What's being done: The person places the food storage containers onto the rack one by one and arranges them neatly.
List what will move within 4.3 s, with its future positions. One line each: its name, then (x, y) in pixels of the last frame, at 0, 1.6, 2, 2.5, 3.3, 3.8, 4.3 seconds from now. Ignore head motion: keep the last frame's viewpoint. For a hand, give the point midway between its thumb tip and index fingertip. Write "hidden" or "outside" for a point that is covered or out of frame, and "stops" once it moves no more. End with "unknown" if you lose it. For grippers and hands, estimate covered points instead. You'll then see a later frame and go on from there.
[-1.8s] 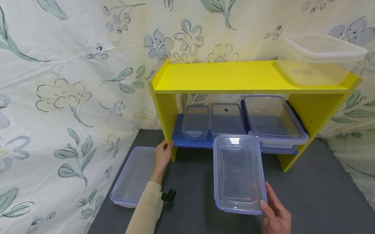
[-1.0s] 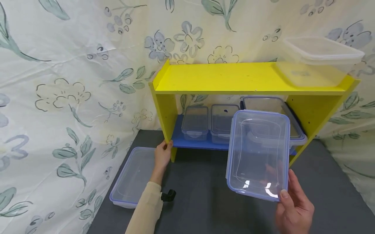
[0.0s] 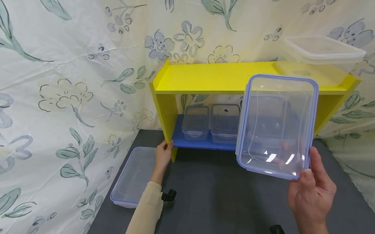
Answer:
deep clear container with blue-rimmed lid: (277, 126) (283, 87) (280, 80) (275, 73) (268, 66) stops
right hand: (309, 159) (326, 83) (316, 77) (309, 69) (301, 60) (297, 57) (303, 70)

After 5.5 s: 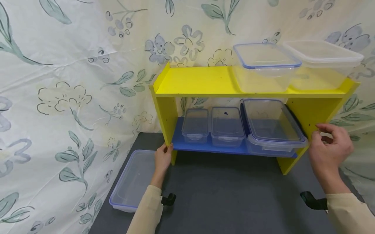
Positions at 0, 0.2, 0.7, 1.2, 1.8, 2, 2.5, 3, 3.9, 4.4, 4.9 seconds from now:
wide clear container with blue-rimmed lid: (137, 181) (137, 181) (137, 181) (137, 181) (137, 181) (137, 181) (137, 181) (139, 181) (141, 180) stops
left hand: (173, 145) (173, 145) (173, 145) (173, 145) (164, 146) (154, 151) (133, 168) (115, 185) (122, 189) stops
right hand: (321, 127) (322, 132) (305, 147) (299, 152) stops

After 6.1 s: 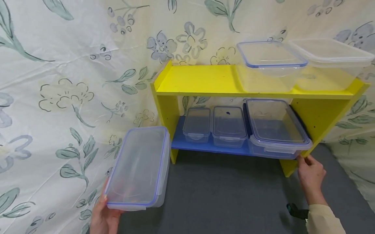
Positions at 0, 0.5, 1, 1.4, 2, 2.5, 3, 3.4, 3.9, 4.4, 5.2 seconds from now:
wide clear container with blue-rimmed lid: (139, 168) (141, 163) (146, 156) (156, 150) (175, 134) (179, 118) (179, 113) (181, 107) (184, 98) (187, 84) (188, 77)
left hand: (110, 184) (110, 183) (117, 179) (124, 172) (139, 163) (143, 149) (141, 139) (140, 127) (142, 111) (142, 91) (149, 70)

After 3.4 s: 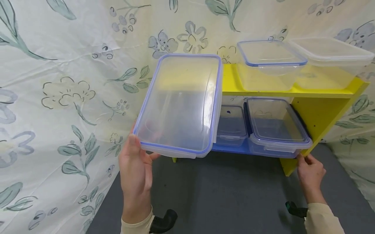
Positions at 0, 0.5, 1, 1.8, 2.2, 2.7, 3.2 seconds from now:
wide clear container with blue-rimmed lid: (180, 105) (184, 96) (187, 83) (188, 76) (192, 74) (195, 72) hidden
left hand: (140, 124) (142, 108) (143, 89) (149, 69) (157, 69) (176, 70) unknown

